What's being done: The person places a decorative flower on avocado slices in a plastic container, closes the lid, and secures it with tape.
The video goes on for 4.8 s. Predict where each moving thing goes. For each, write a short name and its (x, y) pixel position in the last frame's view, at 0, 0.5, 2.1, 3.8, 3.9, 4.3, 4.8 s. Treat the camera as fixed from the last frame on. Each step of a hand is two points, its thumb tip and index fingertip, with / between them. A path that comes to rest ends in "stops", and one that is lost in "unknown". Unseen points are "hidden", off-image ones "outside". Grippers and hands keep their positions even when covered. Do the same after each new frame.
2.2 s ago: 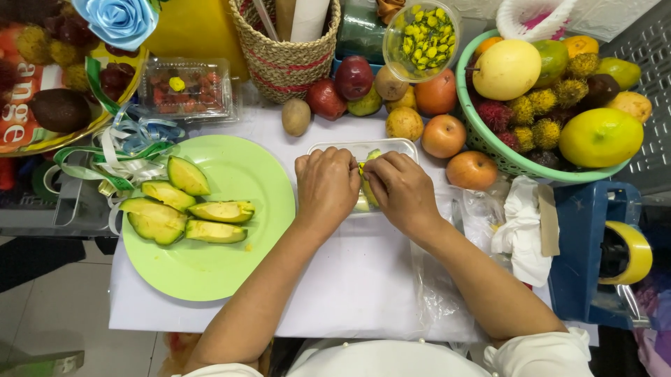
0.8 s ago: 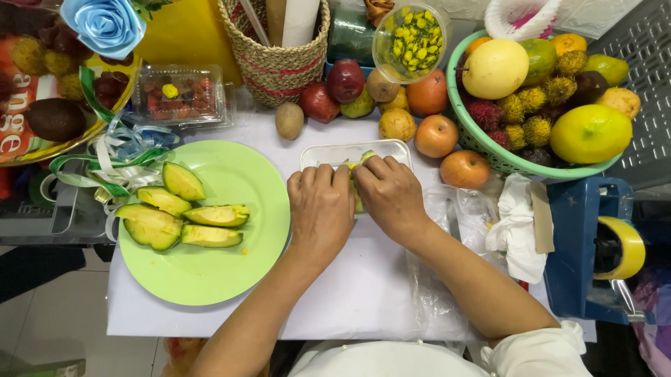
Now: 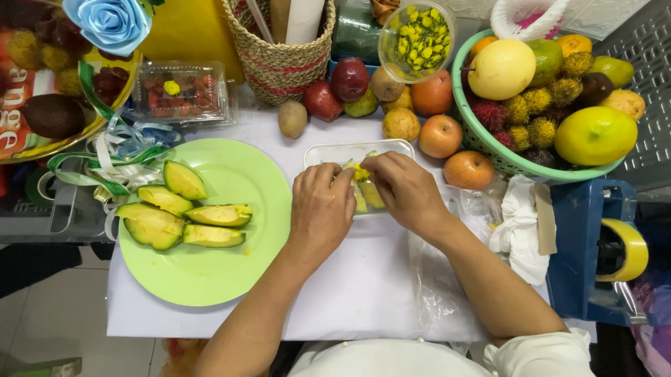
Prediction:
left hand: (347, 188)/(352, 172) (349, 181)/(356, 175) (349, 183)/(358, 168) (450, 341)/(470, 307) (451, 341)/(475, 304) (462, 320)/(466, 275) (437, 276)/(440, 232)
right hand: (376, 175)/(362, 169) (370, 172)/(366, 166) (396, 162)/(388, 154) unknown

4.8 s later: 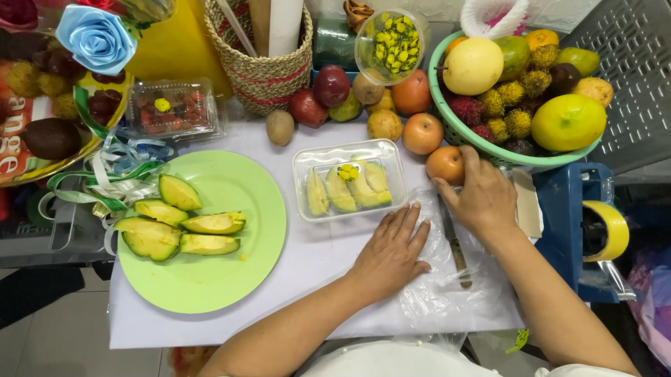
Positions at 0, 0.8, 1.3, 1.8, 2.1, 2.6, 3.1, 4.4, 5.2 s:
orange-red apple: (447, 165) (367, 135) (238, 126) (234, 125) (245, 121) stops
left hand: (427, 267)/(427, 223) (430, 265)/(424, 226) (427, 269)/(423, 227) (428, 264)/(423, 230) (428, 267)/(423, 227) (433, 264)/(430, 221) (392, 216)/(374, 184) (360, 205)/(344, 176) (326, 181)/(289, 153)
right hand: (434, 183)/(463, 149) (362, 160)/(375, 107) (246, 146)/(232, 106) (241, 143)/(230, 105) (265, 138)/(263, 104) (432, 189)/(432, 169) (430, 197)/(429, 179) (361, 186)/(350, 166) (401, 173)/(402, 170)

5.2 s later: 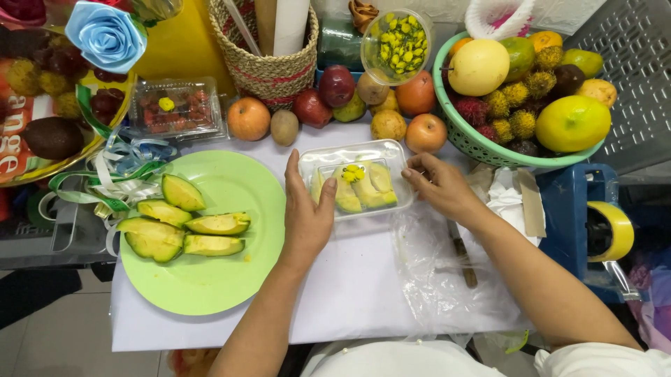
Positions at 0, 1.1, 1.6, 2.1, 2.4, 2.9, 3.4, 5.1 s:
small yellow decorative flower: (352, 173) (367, 162) (375, 167) (374, 166) (377, 170) (375, 169) (387, 165) hidden
clear plastic container of avocado slices: (354, 179) (365, 168) (370, 171) (375, 169) (380, 171) (381, 169) (395, 167) hidden
left hand: (331, 177)/(293, 150) (307, 173)/(301, 150) (310, 174)/(315, 149) (312, 170)/(320, 144) (314, 172)/(325, 151) (313, 168)/(327, 149) (314, 167)/(336, 143) (341, 177)/(346, 163)
right hand: (405, 171)/(406, 168) (419, 169)/(422, 158) (430, 175)/(430, 162) (436, 174)/(429, 149) (437, 175)/(426, 151) (436, 176)/(423, 149) (451, 172)/(437, 146) unknown

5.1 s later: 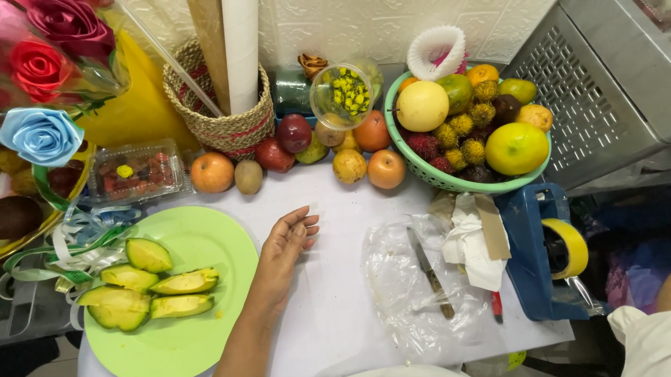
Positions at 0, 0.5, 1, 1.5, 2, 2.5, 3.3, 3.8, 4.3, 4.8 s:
empty clear plastic container: hidden hidden hidden hidden hidden (635, 175) (641, 197) outside (537, 224) (342, 234)
left hand: (300, 226)/(307, 209) (303, 227)/(309, 210) (308, 230)/(312, 211) (306, 235)/(310, 213) (301, 235)/(304, 215) (301, 236)/(304, 216) (302, 235)/(305, 214) (305, 234)/(308, 214) (325, 246)/(326, 220) (348, 302)/(305, 206)

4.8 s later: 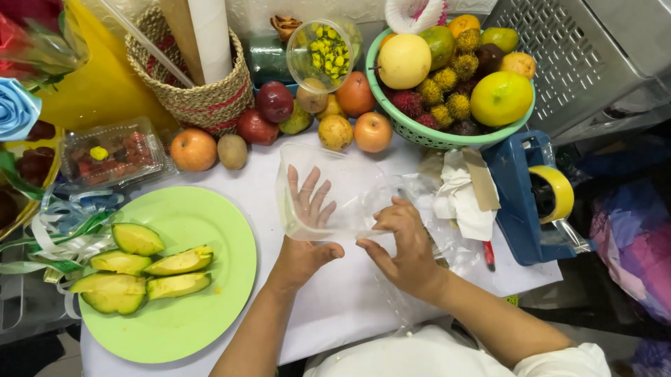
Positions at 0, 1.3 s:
empty clear plastic container: (335, 194) (305, 195)
left hand: (347, 255)/(295, 170) (268, 206)/(300, 168)
right hand: (360, 241)/(377, 229) (465, 186)/(457, 170)

